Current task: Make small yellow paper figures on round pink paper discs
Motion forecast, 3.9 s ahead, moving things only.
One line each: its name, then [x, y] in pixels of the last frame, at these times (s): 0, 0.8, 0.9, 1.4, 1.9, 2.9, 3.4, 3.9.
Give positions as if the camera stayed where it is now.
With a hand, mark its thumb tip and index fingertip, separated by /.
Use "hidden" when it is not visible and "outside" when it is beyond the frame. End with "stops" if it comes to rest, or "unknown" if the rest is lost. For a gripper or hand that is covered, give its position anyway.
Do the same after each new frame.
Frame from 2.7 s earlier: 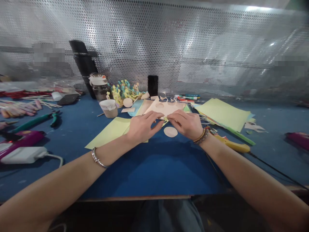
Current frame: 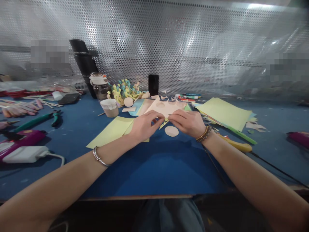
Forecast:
small rolled yellow paper piece: [167, 119] [168, 118] [182, 113] [184, 117] [177, 122] [171, 115] [170, 122] [169, 118]
thin yellow paper figure legs: [163, 124] [163, 124] [163, 124] [163, 124] [163, 124] [166, 123] [167, 131] [167, 130]
left hand: [163, 119]/[163, 119] [165, 120]/[166, 120] [161, 116]/[162, 115] [155, 115]/[157, 113] [159, 120]/[160, 120] [167, 123]/[165, 125] [169, 124]/[167, 131] [169, 127]/[166, 130]
right hand: [171, 120]/[169, 119] [173, 118]/[169, 116] [178, 112]/[175, 111] [186, 117]/[185, 119] [180, 122]/[179, 124] [171, 117]/[169, 120] [169, 116]/[169, 123] [170, 117]/[169, 124]

